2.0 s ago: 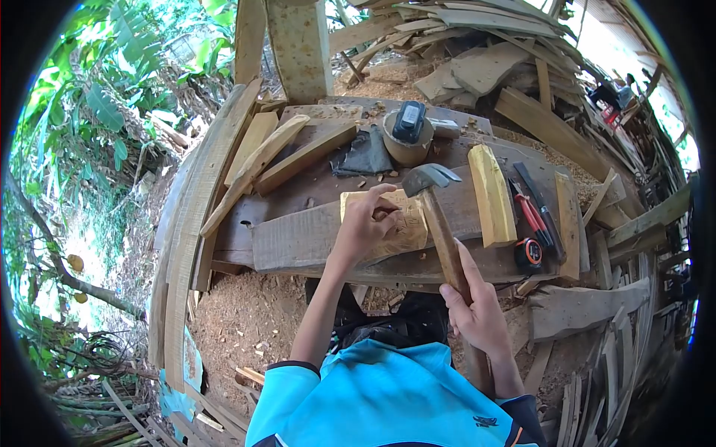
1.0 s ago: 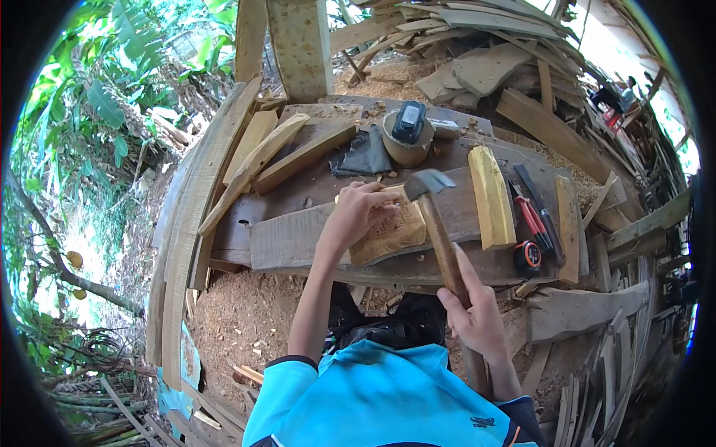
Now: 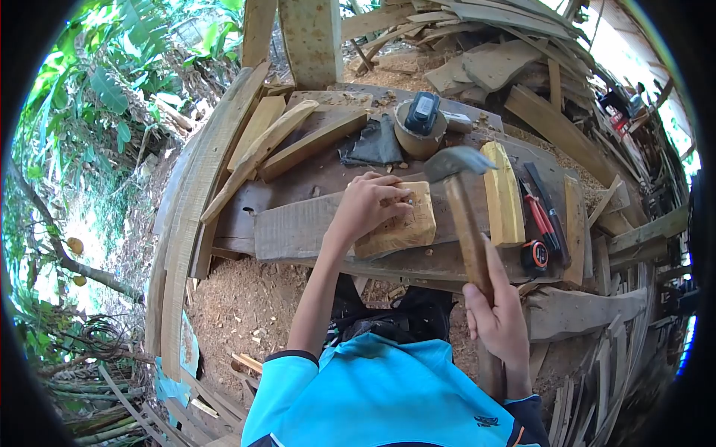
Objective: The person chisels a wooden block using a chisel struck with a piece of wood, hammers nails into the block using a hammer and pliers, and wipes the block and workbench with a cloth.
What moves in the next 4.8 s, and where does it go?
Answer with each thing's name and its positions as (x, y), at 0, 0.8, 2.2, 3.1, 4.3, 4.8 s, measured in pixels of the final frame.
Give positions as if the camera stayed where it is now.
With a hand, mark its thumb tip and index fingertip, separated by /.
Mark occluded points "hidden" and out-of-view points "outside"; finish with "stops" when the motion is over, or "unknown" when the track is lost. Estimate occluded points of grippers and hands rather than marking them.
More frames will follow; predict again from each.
claw hammer with wooden handle: (470, 244) (532, 227) (637, 261) (577, 210) (442, 263) (462, 250)
left hand: (406, 210)/(406, 192) (403, 232)/(373, 184) (389, 255)/(348, 193) (389, 255)/(353, 210) stops
right hand: (464, 288)/(479, 240) (504, 252)/(525, 212) (560, 295)/(564, 263) (539, 295)/(538, 265) (455, 295)/(472, 281) (465, 294)/(473, 289)

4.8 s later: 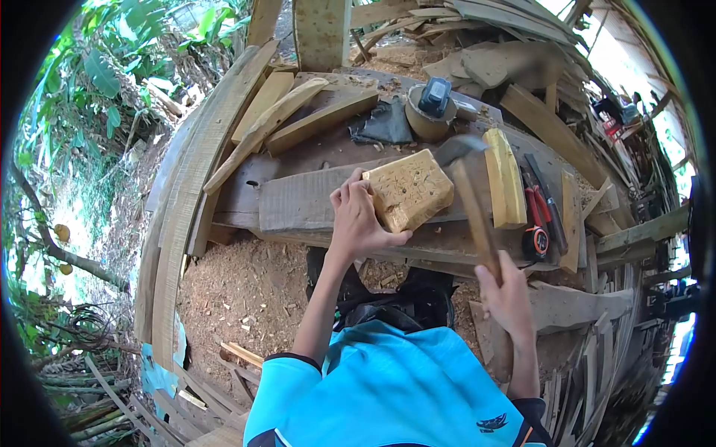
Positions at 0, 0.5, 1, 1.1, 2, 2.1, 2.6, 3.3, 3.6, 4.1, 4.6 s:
claw hammer with wooden handle: (479, 223) (472, 235) (506, 211) (567, 185) (571, 199) (474, 223) (599, 188) (462, 218) (459, 222) (452, 228) (474, 220)
left hand: (403, 233)/(369, 186) (402, 229)/(370, 183) (402, 233)/(370, 188) (402, 233)/(369, 188) (402, 235)/(369, 188) (402, 236)/(369, 188) (403, 232)/(370, 188) (402, 232)/(368, 186) (402, 231)/(370, 179) (404, 231)/(372, 176) (402, 230)/(374, 169)
right hand: (484, 267)/(488, 263) (471, 271)/(478, 266) (500, 268)/(501, 264) (541, 262)/(536, 252) (536, 248)/(531, 247) (486, 254)/(494, 256) (547, 240)/(540, 243) (471, 254)/(485, 243) (461, 260)/(474, 255) (452, 264)/(462, 260) (470, 263)/(478, 262)

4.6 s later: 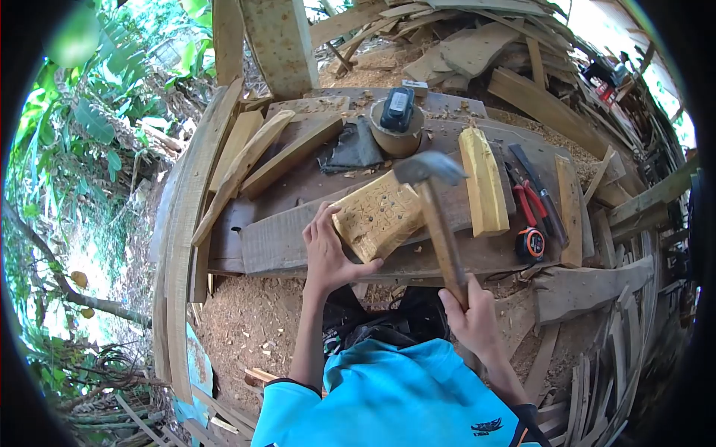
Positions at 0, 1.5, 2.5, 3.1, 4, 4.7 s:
claw hammer with wooden handle: (444, 244) (406, 315) (601, 202) (570, 204) (582, 223) (582, 223)
dark grey cloth: (351, 150) (351, 150) (351, 150) (351, 150) (421, 269) (354, 301)
small grey nail box: (415, 88) (418, 96) (429, 104) (429, 104) hidden hidden
left hand: (376, 261)/(336, 206) (409, 103)/(415, 88) (352, 241)/(342, 192) (426, 266)/(425, 221) (413, 312)/(408, 303) (377, 268)/(328, 198)
right hand: (442, 291)/(454, 286) (420, 321)/(425, 301) (599, 228)/(595, 239) (565, 206)/(576, 201) (433, 293)/(422, 240) (384, 307)/(338, 300)

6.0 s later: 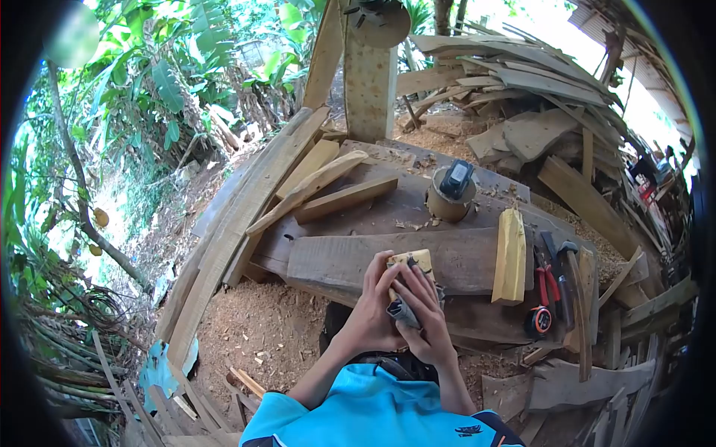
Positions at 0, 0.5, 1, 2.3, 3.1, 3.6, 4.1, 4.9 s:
square yellow wooden block: (411, 274) (405, 290) (409, 298) (415, 286) (401, 262) (403, 263) (362, 292) (613, 348)
dark grey cloth: (405, 311) (429, 291) (430, 273) (441, 257) (448, 236) (461, 245) (469, 374) (576, 392)
left hand: (414, 330)/(396, 261) (417, 335)/(397, 275) (418, 340)/(401, 289) (404, 311)/(405, 277) (405, 312)/(364, 254) (411, 307)/(361, 258) (357, 331)/(311, 267) (348, 259)/(338, 232)
right hand: (399, 315)/(395, 281) (418, 300)/(409, 273) (420, 295)/(415, 264) (430, 276)/(423, 256) (457, 232)/(451, 216) (468, 234)/(462, 216) (492, 348)/(485, 342) (618, 369)/(623, 367)

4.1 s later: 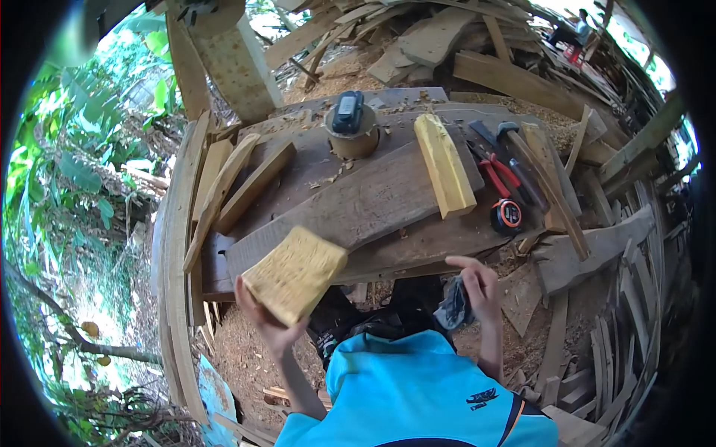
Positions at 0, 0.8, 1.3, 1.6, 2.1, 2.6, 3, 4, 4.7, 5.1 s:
square yellow wooden block: (294, 275) (603, 217) (569, 177) stops
dark grey cloth: (453, 304) (582, 276) (579, 226) (586, 213) (400, 240) (487, 227) (336, 268) (361, 181) (354, 178) (352, 173)
wide grey-brown plank: (352, 210) (352, 210) (352, 210) (352, 210) (352, 210) (352, 210) (352, 210) (350, 261) (366, 262) (362, 245)
left hand: (307, 317)/(238, 276) (274, 247)/(253, 226) (249, 256)/(229, 243) (247, 255)/(228, 244) (240, 255)/(229, 247) (239, 258)/(229, 248) (239, 258)/(229, 247) (244, 272)/(240, 284) (249, 274)/(239, 285) (218, 214)/(211, 215)
right hand: (461, 271)/(451, 266) (620, 239)/(623, 233) (578, 187)/(576, 187) (585, 186)/(599, 167) (399, 253)/(400, 237) (509, 250)/(511, 229) (357, 297)/(347, 275) (373, 212)/(360, 182) (366, 219)/(352, 184) (354, 204)/(354, 178)

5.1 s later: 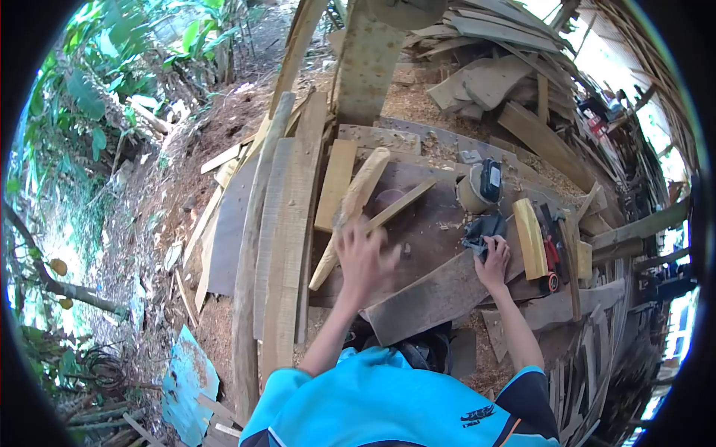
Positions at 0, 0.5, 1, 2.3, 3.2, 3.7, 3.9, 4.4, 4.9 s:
dark grey cloth: (483, 232) (485, 232) (487, 235) (417, 166) (331, 222) (325, 297) (364, 153) (334, 176) (424, 159)
long curved pale wood stick: (352, 209) (350, 223) (267, 239) (282, 222) stops
straight brown wood batten: (395, 207) (383, 217) (284, 233) (291, 216) stops
short flat tan wood piece: (336, 184) (336, 184) (336, 184) (341, 169) (222, 311) (234, 303) (243, 287) (254, 306) (338, 239)
round purplish sanding disc: (388, 203) (388, 203) (388, 203) (344, 213) (228, 353) (235, 342) (245, 334) (256, 347) (333, 285)
left hand: (395, 246)/(381, 242) (372, 239)/(363, 232) (296, 260)/(271, 225) (356, 185)/(333, 164) (230, 309)/(205, 285) (243, 300)/(217, 275) (256, 291)/(229, 261) (267, 305)/(240, 280) (356, 245)/(331, 232)
right hand: (477, 255)/(486, 238) (477, 255)/(488, 237) (476, 256)/(487, 238) (414, 165)/(421, 157) (351, 224)/(330, 218) (355, 300)/(337, 308) (365, 177)/(367, 174) (360, 188)/(337, 177) (427, 184)/(421, 162)

